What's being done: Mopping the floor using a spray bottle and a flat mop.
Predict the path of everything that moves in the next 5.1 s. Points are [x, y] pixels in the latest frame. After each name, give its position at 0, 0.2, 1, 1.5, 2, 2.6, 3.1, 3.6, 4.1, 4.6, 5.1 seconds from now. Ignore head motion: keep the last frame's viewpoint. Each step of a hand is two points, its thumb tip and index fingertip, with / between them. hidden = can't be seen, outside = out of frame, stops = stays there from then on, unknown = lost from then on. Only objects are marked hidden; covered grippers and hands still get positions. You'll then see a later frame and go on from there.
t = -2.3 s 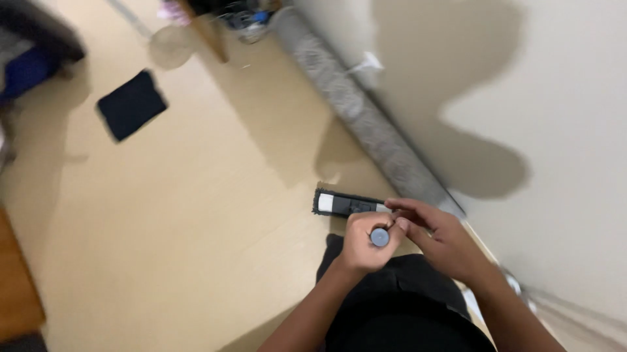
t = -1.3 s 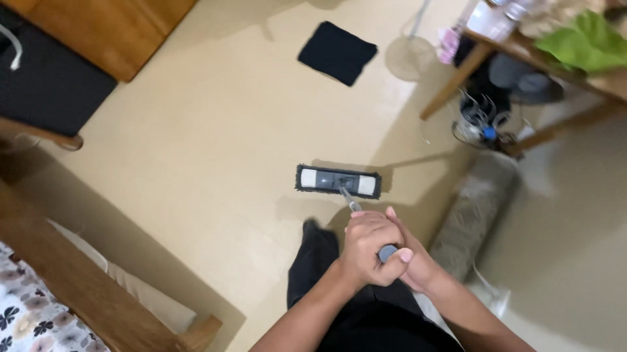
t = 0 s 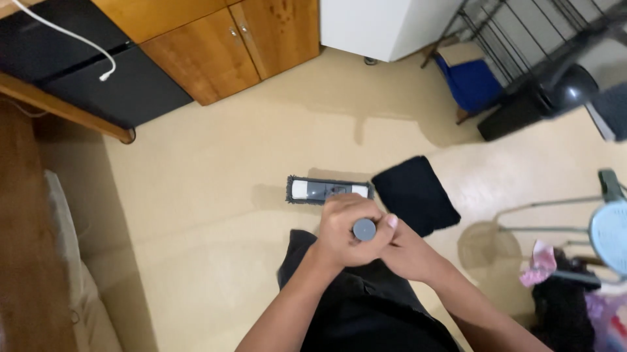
grey flat mop: [330, 191] [304, 159] [243, 18] [215, 10] outside [271, 119] stops
light blue spray bottle: hidden hidden hidden outside outside outside outside [180, 7] [223, 67] [267, 211] outside
left hand: [392, 217]/[375, 228] [365, 163]/[350, 176] outside outside outside outside outside [188, 20]/[172, 6] [234, 85]/[216, 69] [256, 207]/[247, 182] [253, 341]/[269, 327]
right hand: [368, 239]/[362, 234] [348, 196]/[340, 191] [279, 37]/[281, 33] [242, 22]/[243, 22] outside [236, 18]/[255, 10] [238, 60]/[250, 63] outside [204, 60]/[206, 46] [255, 244]/[267, 170] [282, 346]/[283, 333]

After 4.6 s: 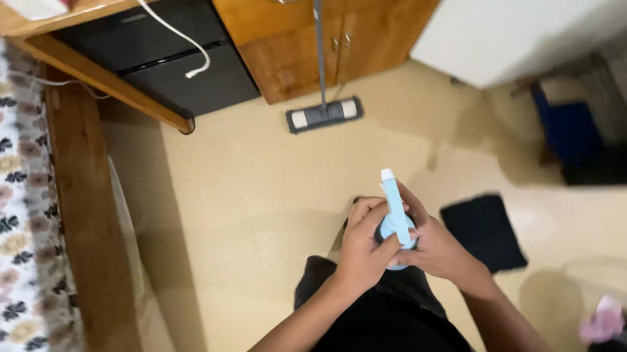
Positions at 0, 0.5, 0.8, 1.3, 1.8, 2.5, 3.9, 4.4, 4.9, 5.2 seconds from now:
light blue spray bottle: [397, 230] outside outside outside outside outside outside outside outside outside
left hand: [407, 231]/[398, 204] outside outside outside outside outside outside outside outside outside
right hand: [387, 263]/[395, 186] outside/[390, 349] outside outside outside outside outside outside outside outside

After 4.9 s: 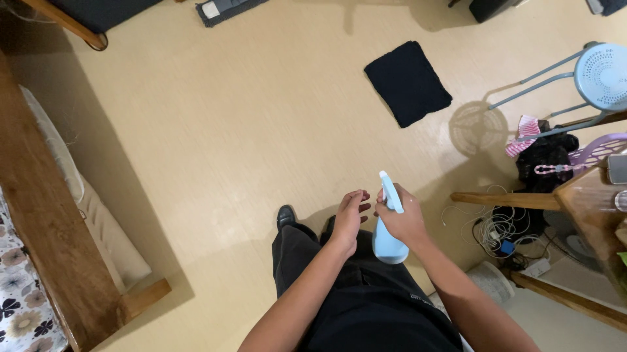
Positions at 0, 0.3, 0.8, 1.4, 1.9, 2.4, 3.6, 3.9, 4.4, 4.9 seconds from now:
light blue spray bottle: [390, 235] [389, 227] [392, 214] [386, 205] [371, 192] [358, 188] [355, 190] [364, 191] [365, 203] [368, 204]
left hand: [358, 193]/[366, 193] [356, 195]/[364, 192] [350, 194]/[358, 191] [345, 191]/[352, 187] [382, 221]/[363, 170] [369, 213]/[344, 175] [369, 213]/[341, 177] [378, 218]/[354, 178] [385, 222]/[353, 186] [385, 221]/[352, 186]
right hand: [379, 204]/[380, 197] [383, 201]/[383, 191] [389, 191]/[386, 174] [383, 185]/[382, 159] [357, 180]/[364, 151] [354, 202]/[352, 167] [450, 146]/[413, 129] [347, 197]/[352, 155] [347, 175]/[353, 177] [353, 178]/[354, 174]

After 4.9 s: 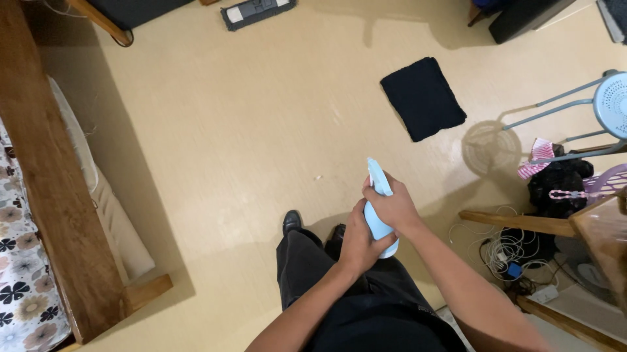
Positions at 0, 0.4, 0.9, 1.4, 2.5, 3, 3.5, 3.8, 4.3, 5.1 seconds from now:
right hand: [366, 189]/[367, 186] [367, 192]/[367, 186] [368, 191]/[367, 179] [367, 192]/[365, 176] [354, 189]/[355, 184] [353, 192]/[351, 185] [354, 193]/[355, 187] [352, 194]/[345, 178] [351, 194]/[345, 178] [355, 197]/[348, 184]

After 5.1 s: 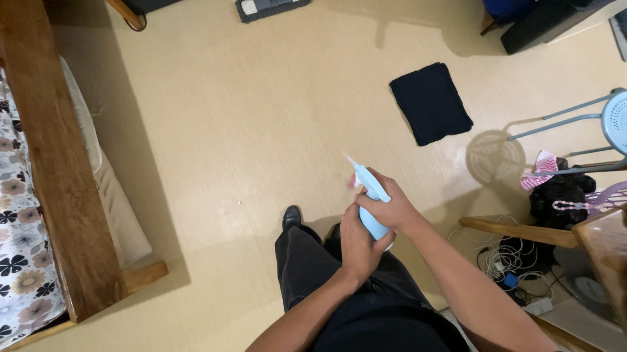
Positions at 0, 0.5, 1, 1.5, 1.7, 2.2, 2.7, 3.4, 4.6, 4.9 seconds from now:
light blue spray bottle: [372, 215] [371, 215] [371, 216] [374, 215] [378, 216] [391, 211] [397, 166] [416, 103] outside outside
left hand: [392, 233]/[359, 196] [391, 233]/[359, 196] [391, 233]/[359, 195] [391, 232]/[364, 197] [396, 234]/[367, 195] [405, 233]/[383, 190] [408, 185]/[393, 143] [429, 112]/[414, 79] outside outside
right hand: [359, 198]/[353, 185] [354, 198]/[347, 181] [356, 198]/[355, 192] [359, 197]/[358, 190] [367, 195]/[363, 182] [384, 190]/[385, 178] [396, 139]/[398, 124] [423, 99]/[444, 76] outside outside

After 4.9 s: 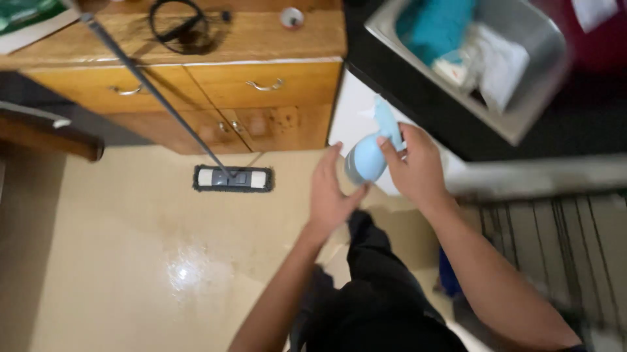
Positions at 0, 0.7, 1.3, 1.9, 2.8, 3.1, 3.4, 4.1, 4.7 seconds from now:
grey flat mop: [232, 178] [232, 178] [229, 180] [241, 178] [278, 239] [293, 238] [292, 239] [294, 217] [299, 211]
light blue spray bottle: [370, 154] [344, 37] [358, 36] hidden hidden hidden hidden hidden hidden
left hand: [366, 185]/[336, 145] [114, 86]/[62, 77] [151, 105]/[127, 84] [307, 287]/[295, 289] outside outside outside outside outside
right hand: [380, 138]/[391, 129] [350, 12]/outside [384, 190]/[384, 172] [334, 308]/[331, 294] outside outside outside outside outside

